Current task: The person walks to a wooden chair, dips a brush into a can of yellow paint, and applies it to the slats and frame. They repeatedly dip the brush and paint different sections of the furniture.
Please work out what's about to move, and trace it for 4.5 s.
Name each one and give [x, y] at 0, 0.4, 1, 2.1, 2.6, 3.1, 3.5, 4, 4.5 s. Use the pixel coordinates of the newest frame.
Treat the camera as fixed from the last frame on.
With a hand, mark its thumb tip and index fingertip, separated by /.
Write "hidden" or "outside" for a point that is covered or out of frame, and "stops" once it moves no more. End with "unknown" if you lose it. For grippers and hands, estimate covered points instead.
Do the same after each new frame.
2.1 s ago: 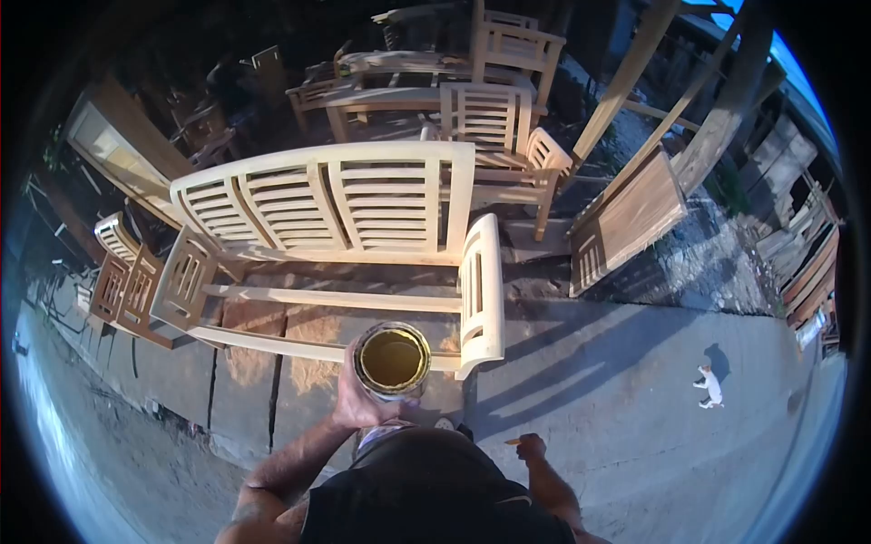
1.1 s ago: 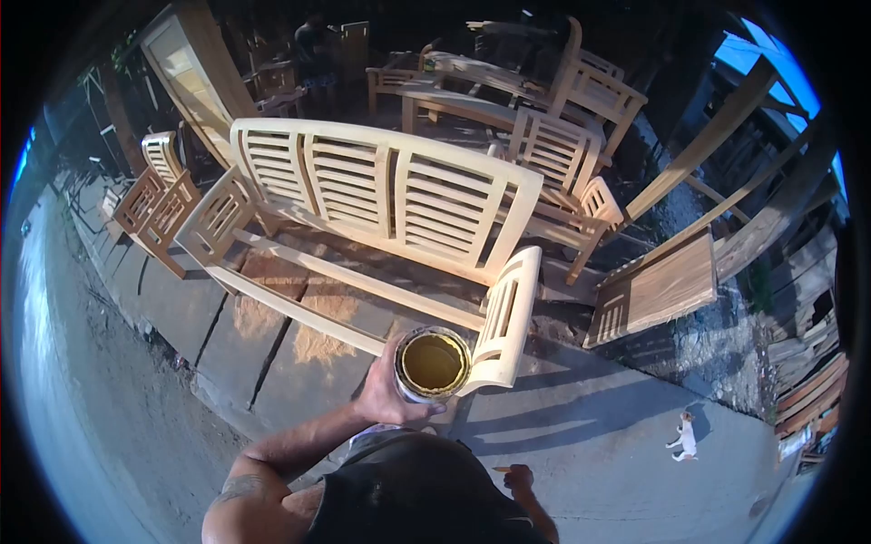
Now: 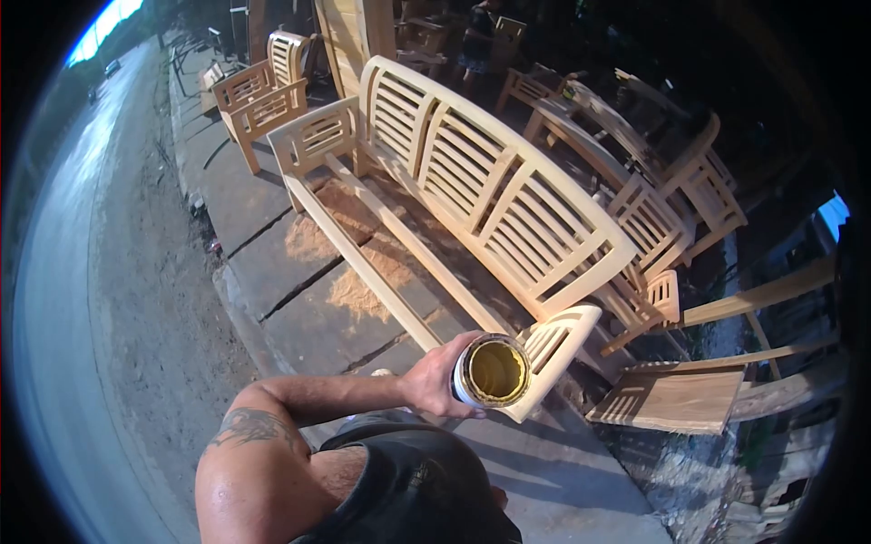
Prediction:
open can of yellow paint: [490, 373] [498, 377] [537, 384] [659, 528] outside outside [729, 532] [746, 508] [755, 490]
paintbrush with orange and black handle: hidden hidden [463, 503] outside outside outside outside outside outside
left hand: [479, 415]/[484, 333] [485, 418]/[495, 339] [515, 421]/[547, 368] [640, 543]/[667, 522] outside/[704, 540] outside [721, 541]/[733, 527] [740, 514]/[751, 499] [750, 499]/[759, 482]
right hand: [489, 486]/[485, 488] [489, 487]/[484, 488] [469, 506]/[466, 505] outside outside outside outside outside outside

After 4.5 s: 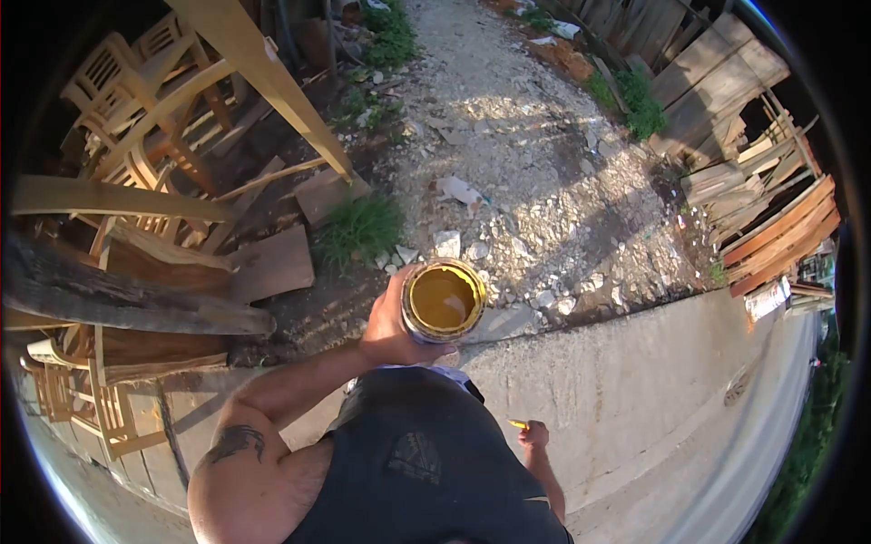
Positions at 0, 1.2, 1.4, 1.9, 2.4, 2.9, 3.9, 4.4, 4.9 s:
open can of yellow paint: [442, 302] [369, 109] [372, 86] [373, 32] [366, 18] [335, 8] [273, 23] [232, 34] [209, 45]
paintbrush with orange and black handle: [521, 426] [493, 238] [493, 223] [492, 126] [461, 114] [432, 82] [301, 22] [232, 6] [201, 22]
left hand: [448, 347]/[422, 265] [388, 119]/[352, 95] [391, 94]/[355, 76] [394, 36]/[363, 26] [382, 18]/[357, 12] [348, 8]/[322, 7] [286, 17]/[261, 24] [243, 28]/[221, 35] [219, 38]/[198, 49]
right hand: [528, 420]/[528, 420] [497, 232]/[496, 235] [497, 216]/[495, 220] [495, 122]/[495, 124] [464, 109]/[464, 113] [432, 78]/[433, 80] [306, 21]/[303, 21] [235, 2]/[230, 2] [202, 21]/[198, 21]

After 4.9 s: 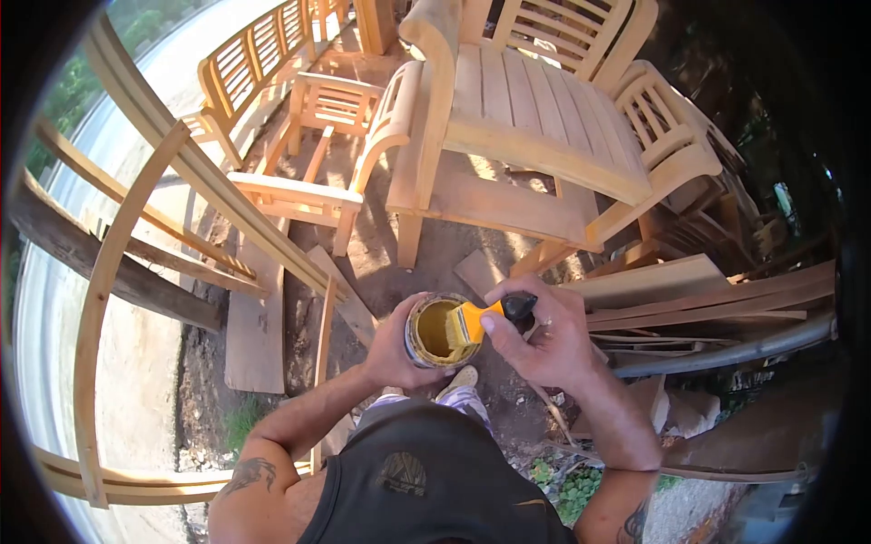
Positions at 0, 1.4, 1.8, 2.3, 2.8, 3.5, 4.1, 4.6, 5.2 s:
open can of yellow paint: [441, 332] [551, 94] stops
paintbrush with orange and black handle: [479, 320] [581, 79] [555, 73] [564, 69] [591, 68] [593, 79] [601, 77] [602, 55] [599, 39]
left hand: [448, 370]/[426, 295] [564, 117]/[538, 76] [559, 113]/[530, 80] [509, 177]/[498, 160] [447, 262]/[431, 266] [455, 245]/[443, 234] [484, 216]/[465, 204] [448, 285]/[446, 290] [448, 200]/[440, 201]
right hand: [488, 319]/[497, 296] [586, 72]/[590, 73] [557, 66]/[562, 68] [568, 63]/[572, 64] [594, 62]/[597, 62] [603, 90]/[600, 79] [625, 82]/[620, 77] [626, 58]/[620, 54] [622, 45]/[617, 41]

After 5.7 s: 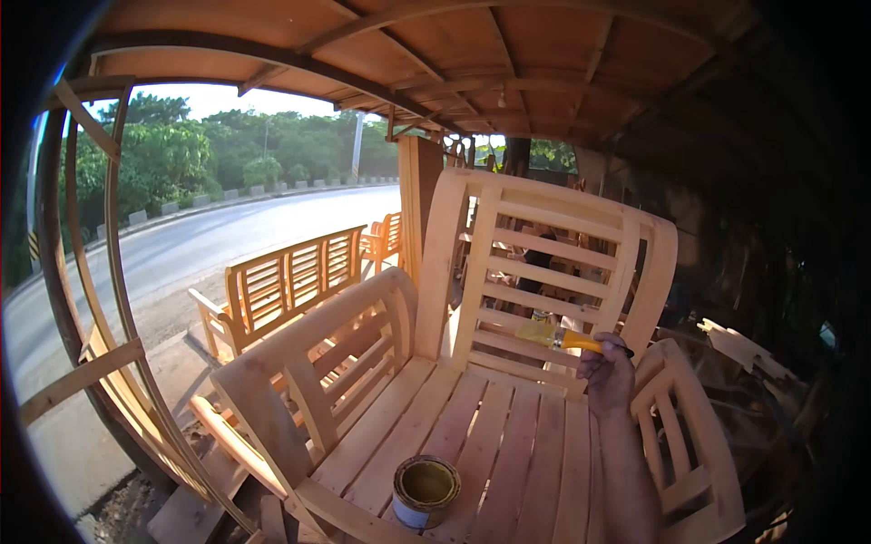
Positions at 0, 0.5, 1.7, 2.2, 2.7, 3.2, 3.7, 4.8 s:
paintbrush with orange and black handle: [572, 339] [518, 232] [467, 195] [467, 195] [470, 209] [464, 201] stops
left hand: [288, 543]/[287, 536] [186, 374]/[192, 357] [263, 399]/[278, 347] [261, 399]/[278, 345] unknown
right hand: [608, 345]/[598, 336] [534, 238]/[536, 229] [464, 209]/[472, 196] [466, 208]/[473, 198] [468, 219]/[474, 209] [459, 216]/[464, 204] [441, 211]/[454, 203] [450, 207]/[462, 198]

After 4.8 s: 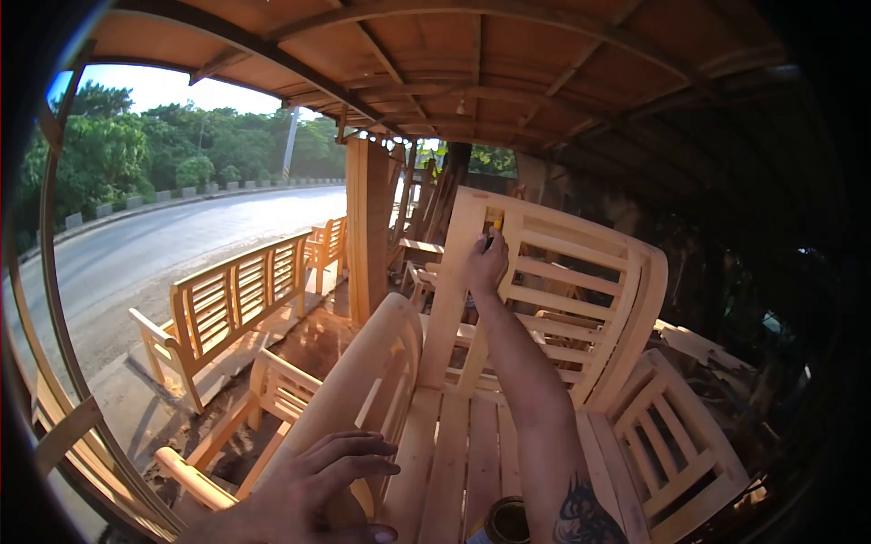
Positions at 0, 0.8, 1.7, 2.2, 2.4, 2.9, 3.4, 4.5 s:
right hand: [481, 236]/[493, 226] [478, 240]/[487, 231] [502, 241]/[507, 233] [487, 243]/[496, 233] [482, 243]/[488, 234] [496, 241]/[502, 230] [485, 250]/[492, 241] [495, 240]/[503, 232]

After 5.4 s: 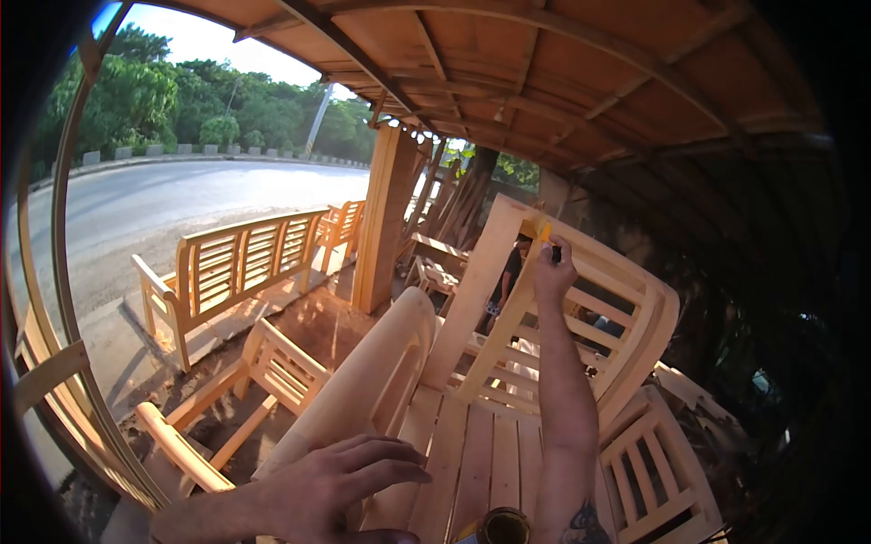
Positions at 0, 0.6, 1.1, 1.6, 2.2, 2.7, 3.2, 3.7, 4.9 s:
paintbrush with orange and black handle: [546, 235] [538, 221] [535, 233] [535, 240] [528, 249] [523, 246] [528, 244] [540, 231] [536, 246]
right hand: [548, 243]/[552, 236] [541, 199]/[553, 213] [541, 215]/[542, 231] [542, 233]/[540, 239] [533, 249]/[535, 246] [515, 253]/[524, 245] [519, 253]/[530, 248] [545, 240]/[547, 230] [542, 250]/[538, 245]

